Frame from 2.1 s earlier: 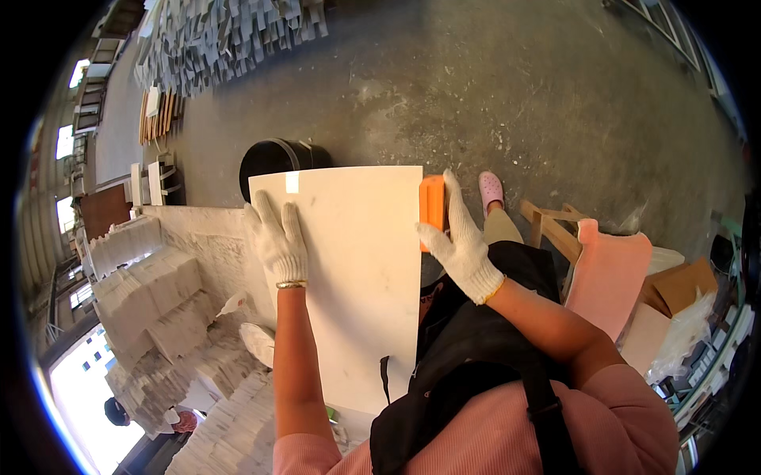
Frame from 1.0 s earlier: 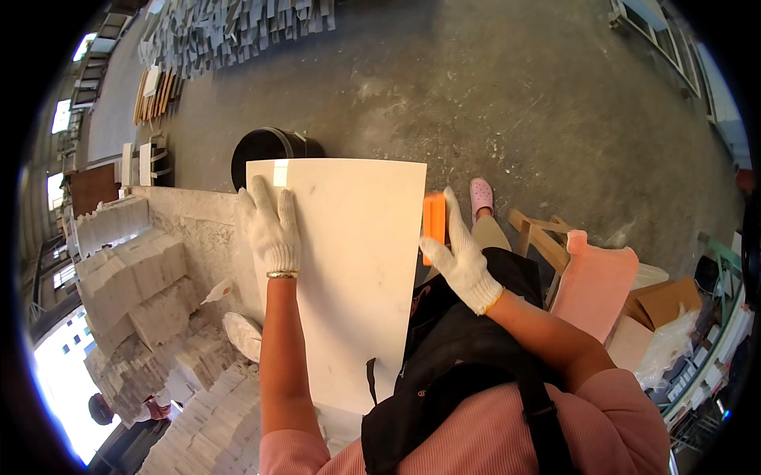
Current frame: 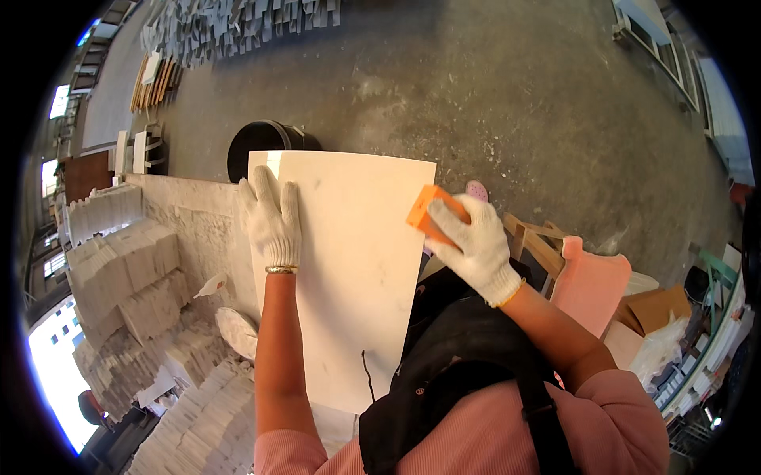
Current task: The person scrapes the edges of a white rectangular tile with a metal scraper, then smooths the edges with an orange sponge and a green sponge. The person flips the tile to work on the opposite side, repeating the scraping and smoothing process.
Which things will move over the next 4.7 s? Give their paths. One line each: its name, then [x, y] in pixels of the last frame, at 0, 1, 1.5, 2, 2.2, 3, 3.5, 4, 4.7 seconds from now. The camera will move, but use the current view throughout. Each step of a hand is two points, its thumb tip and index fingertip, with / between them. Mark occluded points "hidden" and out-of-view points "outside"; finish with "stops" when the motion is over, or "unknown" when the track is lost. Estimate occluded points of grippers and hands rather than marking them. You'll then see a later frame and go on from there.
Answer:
orange sanding sponge: [438, 216] [430, 230] [438, 201] [473, 182] [456, 170] [472, 166] [467, 156] [469, 175] [458, 183]
right hand: [436, 242]/[431, 197] [432, 247]/[420, 211] [437, 228]/[433, 180] [470, 187]/[477, 158] [454, 163]/[469, 141] [463, 160]/[478, 136] [467, 150]/[470, 133] [462, 168]/[472, 142] [456, 170]/[472, 146]

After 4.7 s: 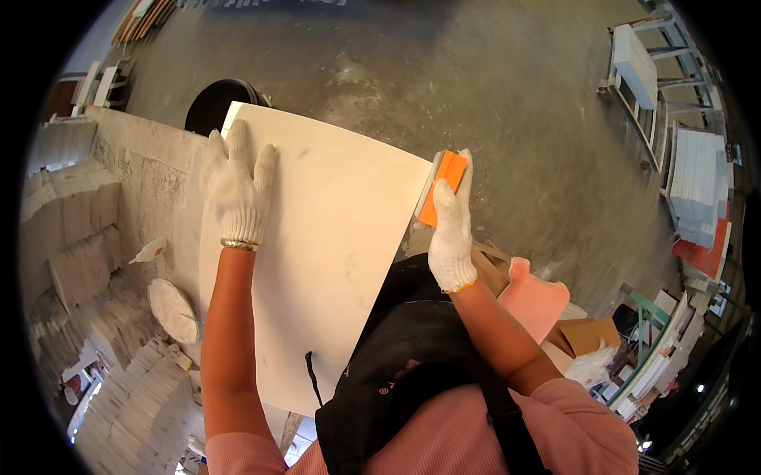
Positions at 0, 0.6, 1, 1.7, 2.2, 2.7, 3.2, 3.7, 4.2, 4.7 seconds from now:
orange sanding sponge: [441, 188] [426, 193] [434, 194] [456, 214] [413, 174] [413, 197] [410, 223] [446, 151] [418, 148] [393, 135]
left hand: [270, 148]/[240, 122] [260, 151]/[233, 125] [258, 157]/[234, 129] [400, 123]/[396, 92] [303, 198]/[283, 162] [322, 206]/[296, 166] [333, 205]/[307, 167] [340, 205]/[315, 167] stops
right hand: [448, 175]/[458, 156] [435, 185]/[444, 160] [451, 188]/[441, 175] [466, 211]/[465, 189] [409, 187]/[434, 150] [402, 205]/[437, 167] [409, 218]/[438, 180] [456, 145]/[440, 120] [414, 147]/[396, 126] [392, 137]/[377, 115]

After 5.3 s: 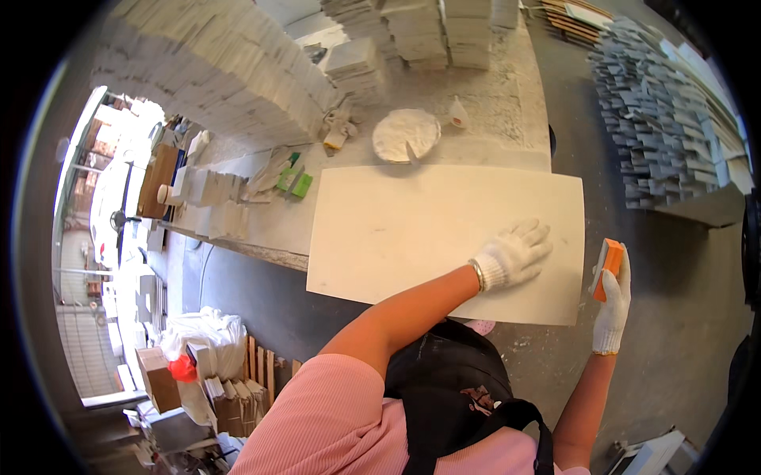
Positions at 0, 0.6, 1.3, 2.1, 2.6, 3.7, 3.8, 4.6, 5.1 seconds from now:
orange sanding sponge: [608, 268] [537, 137] [515, 126] stops
green sanding sponge: [295, 182] [295, 182] [295, 182] [301, 182] [306, 187] [579, 310] [578, 307] [579, 301] [563, 334]
flat metal scraper blade: hidden [307, 185] [347, 169] [525, 127] stops
left hand: [535, 273]/[547, 247] [308, 192]/[289, 179] [336, 188]/[333, 173] [299, 194]/[288, 170] [296, 194]/[300, 171] [504, 224]/[515, 195] stops
right hand: [608, 271]/[618, 247] [530, 135]/[546, 124] [459, 178]/[464, 174] [542, 138]/[544, 132] [543, 132]/[549, 126] [590, 308]/[594, 290] [587, 303]/[591, 286] [577, 296]/[586, 278] [581, 331]/[577, 323]

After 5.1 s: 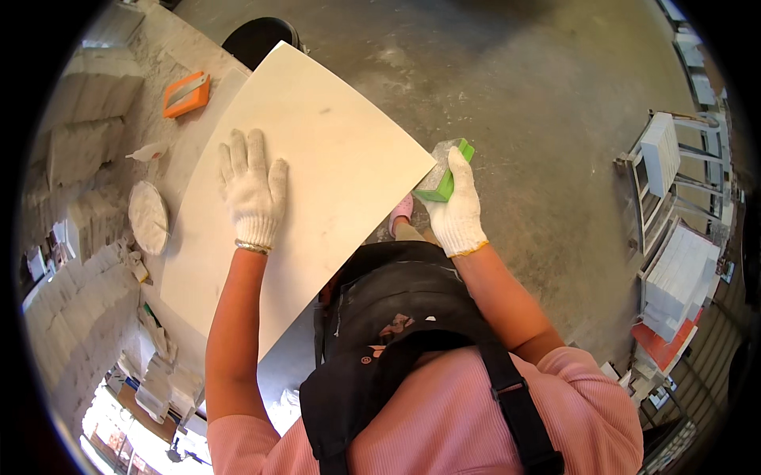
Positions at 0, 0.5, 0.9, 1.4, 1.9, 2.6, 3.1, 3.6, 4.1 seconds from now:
green sanding sponge: [444, 170] [454, 167] [454, 162] [446, 172] [451, 158] [423, 176] [428, 128] [408, 115] [478, 174]
left hand: [281, 164]/[256, 132] [293, 161]/[267, 129] [295, 158]/[269, 126] [291, 160]/[267, 128] [287, 160]/[263, 128] [288, 161]/[263, 130] [287, 161]/[262, 130] [281, 161]/[258, 130] [431, 157]/[426, 118]
right hand: [456, 153]/[448, 144] [466, 154]/[469, 146] [465, 147]/[477, 142] [461, 153]/[472, 145] [461, 144]/[479, 140] [407, 174]/[468, 150] [424, 129]/[417, 101] [404, 115]/[397, 92] [482, 163]/[472, 148]

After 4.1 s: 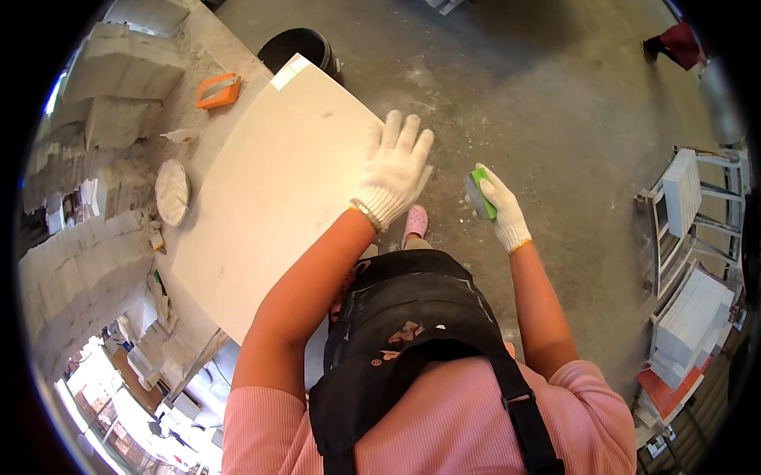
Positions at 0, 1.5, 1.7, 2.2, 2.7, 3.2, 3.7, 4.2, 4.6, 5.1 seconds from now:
white rectangular tile: [285, 196] [285, 196] [285, 196] [285, 196] [285, 196] [283, 198] [281, 220] [229, 171] [209, 155] [197, 185]
green sanding sponge: [480, 192] [223, 265] [175, 275] [169, 282] stops
left hand: [429, 169]/[427, 132] [288, 322]/[253, 312] [288, 320]/[256, 309] [276, 330]/[253, 316] [290, 322]/[258, 305] [282, 298]/[263, 271] [232, 343]/[223, 311] [155, 319]/[153, 286] [129, 287]/[129, 259] [143, 196]/[120, 189]
right hand: [483, 180]/[478, 167] [188, 299]/[190, 280] [163, 301]/[160, 275] [327, 288]/[293, 268] [456, 147]/[448, 120] [398, 154]/[396, 124] [393, 138]/[367, 113] [288, 7]/[257, 22] [239, 10]/[237, 0] outside

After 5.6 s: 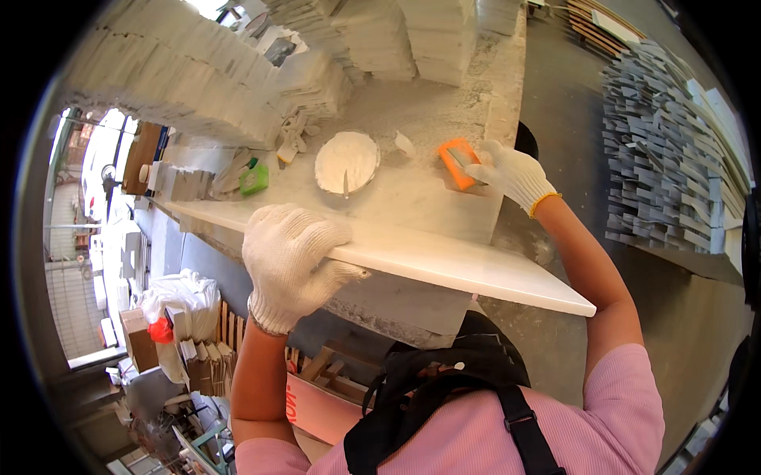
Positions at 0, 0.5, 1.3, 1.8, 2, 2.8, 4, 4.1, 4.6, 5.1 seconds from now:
white rectangular tile: [375, 243] [349, 231] [381, 212] [381, 183] [380, 171] [404, 170] [400, 217] stops
flat metal scraper blade: [465, 162] [470, 154] [476, 133] hidden hidden hidden [590, 272] [592, 270] [595, 270] [578, 294]
left hand: [372, 269]/[345, 235] [384, 255]/[349, 230] [383, 232]/[351, 210] [441, 174]/[416, 149] [463, 168]/[437, 140] [475, 184]/[450, 145] [421, 231]/[392, 209] [420, 228]/[391, 207] stops
right hand: [476, 171]/[487, 152] [474, 172]/[479, 135] [494, 140]/[486, 127] [575, 129]/[570, 114] [576, 121]/[570, 106] [645, 125]/[621, 96] [603, 244]/[571, 233] [607, 244]/[575, 231] [608, 253]/[581, 225] [593, 265]/[571, 237]

